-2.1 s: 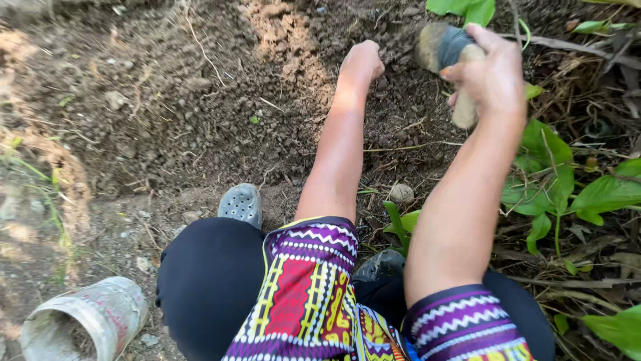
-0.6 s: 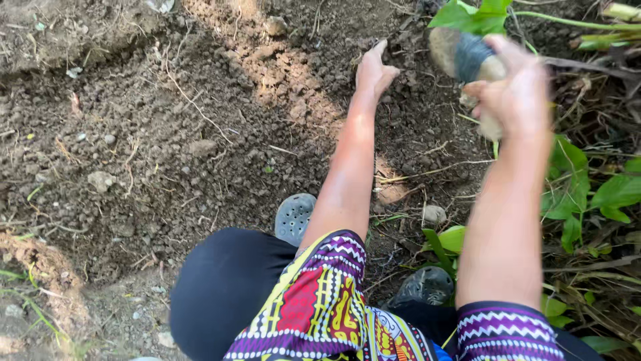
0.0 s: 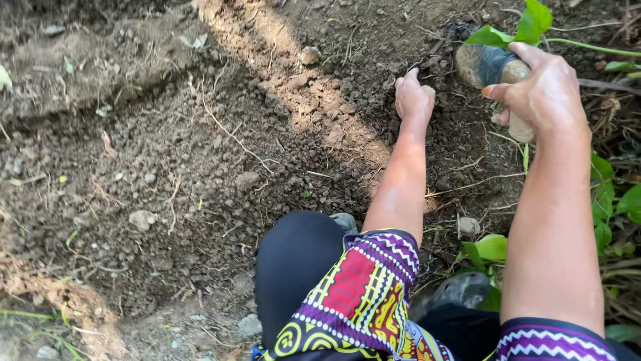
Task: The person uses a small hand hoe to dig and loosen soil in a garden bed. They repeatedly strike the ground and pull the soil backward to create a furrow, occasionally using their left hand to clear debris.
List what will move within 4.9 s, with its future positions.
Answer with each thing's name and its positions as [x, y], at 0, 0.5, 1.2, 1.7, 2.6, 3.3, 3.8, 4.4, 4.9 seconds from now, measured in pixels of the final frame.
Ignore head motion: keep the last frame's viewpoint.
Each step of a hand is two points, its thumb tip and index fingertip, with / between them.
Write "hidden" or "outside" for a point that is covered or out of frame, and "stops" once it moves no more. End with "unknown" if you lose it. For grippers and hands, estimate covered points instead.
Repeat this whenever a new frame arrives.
hand hoe with wooden handle and black-wrapped blade: [495, 70] [507, 73] [507, 81] [483, 68] [506, 54] [460, 65] [519, 49] [559, 44] [501, 59]
left hand: [422, 86]/[415, 67] [425, 82]/[418, 57] [413, 71]/[407, 52] [406, 70]/[395, 44] [410, 61]/[407, 38] [393, 54]/[399, 31] [413, 33]/[425, 12] [397, 55]/[399, 33] [393, 60]/[395, 33]
right hand: [486, 98]/[515, 47] [508, 96]/[527, 51] [514, 102]/[527, 67] [482, 96]/[493, 55] [504, 90]/[520, 31] [463, 96]/[475, 41] [515, 78]/[526, 5] [546, 83]/[559, 24] [506, 89]/[516, 40]

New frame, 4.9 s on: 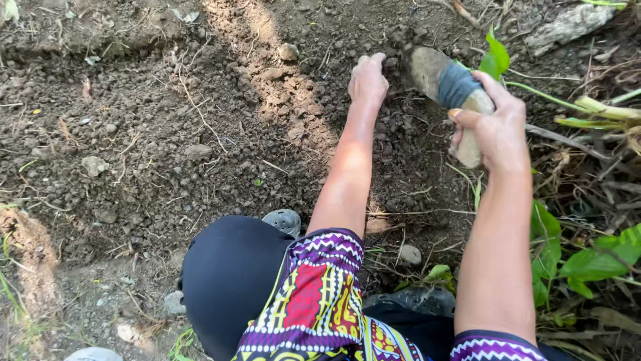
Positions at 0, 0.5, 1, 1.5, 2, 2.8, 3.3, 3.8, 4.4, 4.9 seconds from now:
hand hoe with wooden handle and black-wrapped blade: [457, 88] [459, 103] [482, 79] [443, 102] [430, 101] [413, 99] [430, 60] [378, 114] [383, 95] [398, 72]
left hand: [378, 78]/[384, 53] [377, 82]/[378, 43] [350, 75]/[355, 55] [355, 81]/[362, 59] [349, 93]/[351, 68] [338, 93]/[333, 66] [306, 79]/[311, 61] [320, 93]/[319, 71] [296, 100]/[287, 71] [312, 82]/[316, 70]
right hand: [456, 118]/[475, 74] [474, 117]/[487, 90] [475, 105]/[482, 45] [452, 125]/[462, 91] [442, 118]/[451, 88] [418, 114]/[423, 84] [445, 87]/[452, 36] [390, 114]/[395, 104] [382, 98]/[382, 76] [416, 104]/[414, 51]

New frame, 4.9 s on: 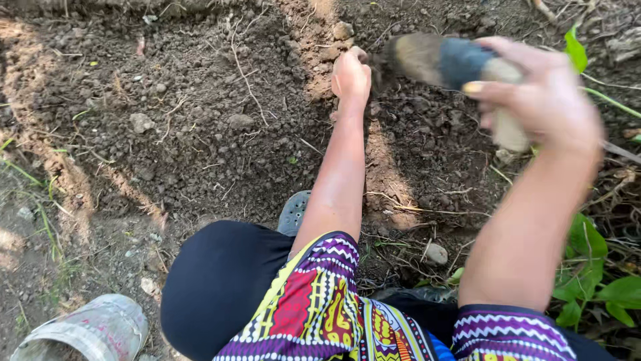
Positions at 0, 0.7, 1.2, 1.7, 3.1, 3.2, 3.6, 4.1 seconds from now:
hand hoe with wooden handle and black-wrapped blade: [463, 66] [461, 102] [545, 84] [469, 83] [547, 76] [544, 80] [600, 56] [511, 84]
left hand: [359, 69]/[365, 57] [383, 86]/[387, 57] [402, 67]/[399, 37] [405, 68]/[414, 36] [423, 74]/[432, 45] [429, 73]/[433, 45] [419, 77]/[425, 51] [422, 70]/[430, 44]
right hand: [477, 102]/[483, 46] [475, 111]/[474, 104] [539, 111]/[563, 59] [469, 112]/[485, 73] [527, 103]/[566, 47] [528, 109]/[563, 60] [570, 99]/[624, 14] [502, 118]/[536, 57]

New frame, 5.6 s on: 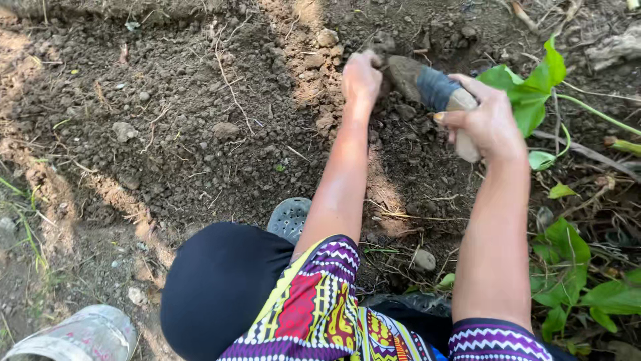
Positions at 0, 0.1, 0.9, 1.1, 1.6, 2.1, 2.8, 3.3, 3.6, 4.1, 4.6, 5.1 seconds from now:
hand hoe with wooden handle and black-wrapped blade: [436, 90] [458, 77] [468, 101] [483, 76] [376, 81] [361, 82] [350, 63] [399, 50] [391, 79] [417, 74] [538, 55] [460, 124]
left hand: [371, 71]/[380, 61] [360, 66]/[366, 60] [367, 71]/[379, 53] [338, 60]/[336, 33] [312, 78]/[316, 63] [299, 80]/[292, 48] [292, 73]/[286, 47] [315, 63]/[321, 45] [338, 69]/[354, 49] [339, 82]/[347, 51] [353, 75]/[366, 51] [379, 82]/[392, 58]
right hand: [446, 125]/[453, 86] [463, 116]/[473, 62] [477, 126]/[478, 98] [493, 110]/[499, 63] [392, 112]/[388, 65] [367, 101]/[375, 60] [364, 94]/[350, 49] [411, 81]/[399, 29] [422, 113]/[408, 70] [426, 112]/[423, 61] [516, 84]/[540, 11] [475, 143]/[477, 113]

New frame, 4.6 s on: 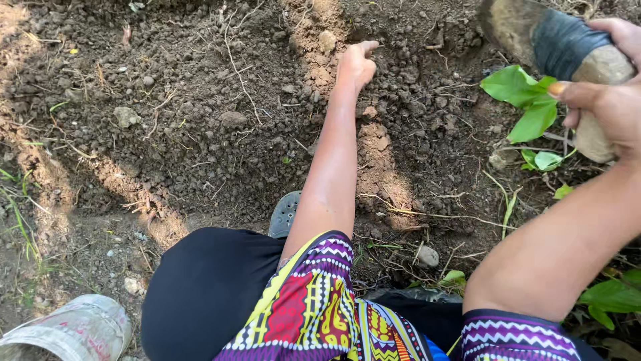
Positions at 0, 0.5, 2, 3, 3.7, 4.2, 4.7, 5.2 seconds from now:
hand hoe with wooden handle and black-wrapped blade: [564, 48] [473, 118] [502, 136] [489, 132] [484, 109] [490, 136] [558, 127] [498, 118]
left hand: [362, 67]/[375, 43] [388, 75]/[402, 51] [412, 81]/[420, 61] [406, 76]/[421, 67] [404, 60]/[406, 58] [427, 76]/[430, 61] [435, 57]/[435, 48] [446, 67]/[445, 58]
right hand: [540, 78]/[569, 3] [488, 138]/[490, 107] [504, 153]/[509, 128] [498, 159]/[506, 128] [490, 142]/[509, 97] [498, 151]/[503, 132] [542, 157]/[574, 103] [492, 144]/[516, 107]

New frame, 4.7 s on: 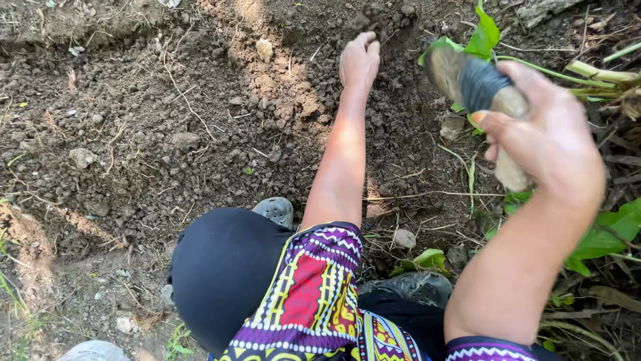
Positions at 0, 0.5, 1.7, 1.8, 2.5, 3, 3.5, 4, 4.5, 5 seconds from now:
hand hoe with wooden handle and black-wrapped blade: [482, 87] [436, 91] [351, 84] [350, 81] [304, 66] [325, 70] [381, 31] [308, 44] [254, 19] [238, 1]
left hand: [375, 45]/[373, 37] [387, 53]/[385, 45] [281, 76]/[272, 67] [282, 73]/[278, 71] [253, 59]/[262, 61] [251, 78]/[245, 75] [269, 72]/[276, 70] [267, 71]/[272, 63] [232, 57]/[207, 33] [229, 50]/[228, 45]
right hand: [473, 119]/[491, 61] [435, 117]/[451, 78] [352, 94]/[358, 60] [355, 98]/[351, 63] [315, 91]/[306, 47] [343, 90]/[325, 44] [396, 63]/[382, 2] [332, 79]/[319, 21] [282, 49]/outside [269, 30]/outside

